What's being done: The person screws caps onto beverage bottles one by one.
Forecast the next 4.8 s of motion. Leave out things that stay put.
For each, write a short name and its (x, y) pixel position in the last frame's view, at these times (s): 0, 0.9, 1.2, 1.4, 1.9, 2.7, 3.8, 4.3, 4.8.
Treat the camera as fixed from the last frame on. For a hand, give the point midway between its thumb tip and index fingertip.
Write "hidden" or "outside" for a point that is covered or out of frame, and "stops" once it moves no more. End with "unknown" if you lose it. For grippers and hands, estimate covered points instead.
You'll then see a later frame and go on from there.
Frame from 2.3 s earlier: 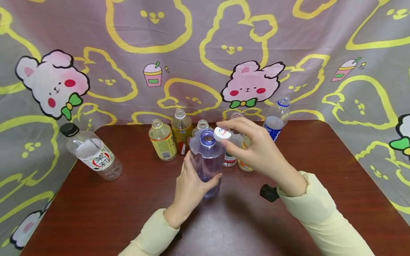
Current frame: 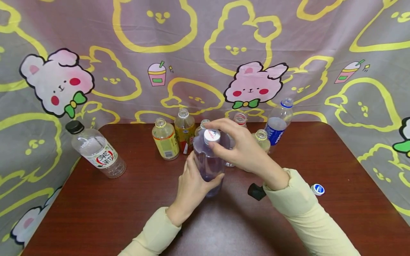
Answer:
large translucent purple bottle: (210, 164) (210, 163) (210, 163) (210, 164) (210, 164) (210, 164) (184, 159) (141, 150) (129, 149)
white cap with red logo: (212, 134) (212, 134) (212, 134) (211, 134) (212, 134) (212, 134) (176, 130) (120, 122) (106, 121)
left hand: (209, 163) (209, 163) (209, 163) (209, 163) (208, 163) (209, 163) (183, 160) (139, 152) (127, 150)
right hand: (206, 136) (209, 136) (208, 136) (208, 136) (208, 136) (208, 136) (239, 133) (291, 138) (312, 167)

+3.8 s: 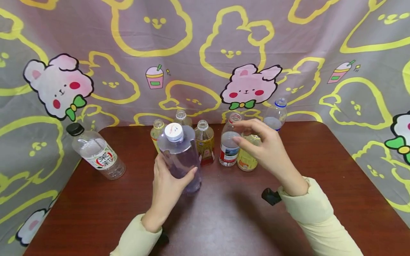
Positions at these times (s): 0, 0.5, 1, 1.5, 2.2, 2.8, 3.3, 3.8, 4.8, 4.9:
large translucent purple bottle: (181, 159) (139, 151) (128, 150) (123, 147) stops
white cap with red logo: (174, 131) (120, 124) (106, 123) (102, 118) stops
small bottle with yellow label: (157, 134) (157, 134) (157, 134) (157, 134) (157, 134) (157, 134) (157, 134) (157, 134) (164, 139) (164, 139)
yellow cap with red print: hidden (306, 199) (306, 199) (306, 199) (306, 199) (307, 200) (307, 198) (310, 196) (311, 180) (309, 179)
left hand: (180, 160) (138, 153) (126, 151) (119, 146) (119, 145) (114, 147) (117, 151) (160, 139) (160, 135) (161, 135)
right hand: (233, 133) (284, 137) (306, 166) (315, 189) (307, 200) (305, 201) (306, 200) (311, 199) (310, 181) (309, 178)

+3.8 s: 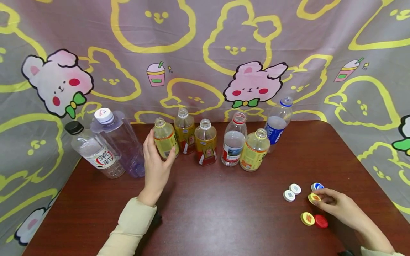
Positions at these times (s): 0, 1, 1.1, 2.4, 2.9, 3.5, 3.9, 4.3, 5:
small bottle with yellow label: (165, 139) (165, 139) (165, 139) (196, 166) (217, 177) stops
yellow cap with red print: (315, 198) (317, 182) (315, 181) (283, 161) (252, 156) (222, 158) (219, 160) stops
left hand: (162, 139) (162, 134) (162, 134) (196, 158) (217, 173) (220, 175) stops
right hand: (315, 200) (315, 182) (314, 180) (280, 160) (249, 157) (219, 160) (216, 161) stops

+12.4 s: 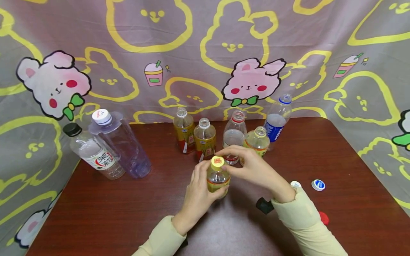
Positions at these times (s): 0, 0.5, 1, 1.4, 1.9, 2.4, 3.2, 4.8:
small bottle with yellow label: (218, 179) (217, 179) (217, 179) (218, 179) (218, 179) (217, 179) (212, 177) (170, 150)
yellow cap with red print: (217, 161) (218, 162) (217, 161) (218, 162) (218, 162) (217, 161) (212, 161) (165, 133)
left hand: (220, 175) (220, 175) (220, 175) (219, 175) (219, 174) (219, 174) (211, 173) (167, 145)
right hand: (219, 162) (212, 164) (213, 164) (213, 164) (214, 164) (213, 163) (208, 162) unknown

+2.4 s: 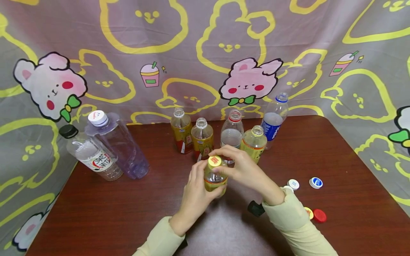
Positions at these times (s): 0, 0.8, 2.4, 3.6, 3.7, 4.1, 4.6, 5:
small bottle with yellow label: (215, 178) (209, 177) (168, 151) (163, 144) stops
yellow cap with red print: (215, 161) (210, 160) (162, 134) (155, 127) stops
left hand: (217, 174) (209, 173) (165, 146) (158, 139) (157, 139) (156, 139) (157, 140) (165, 136)

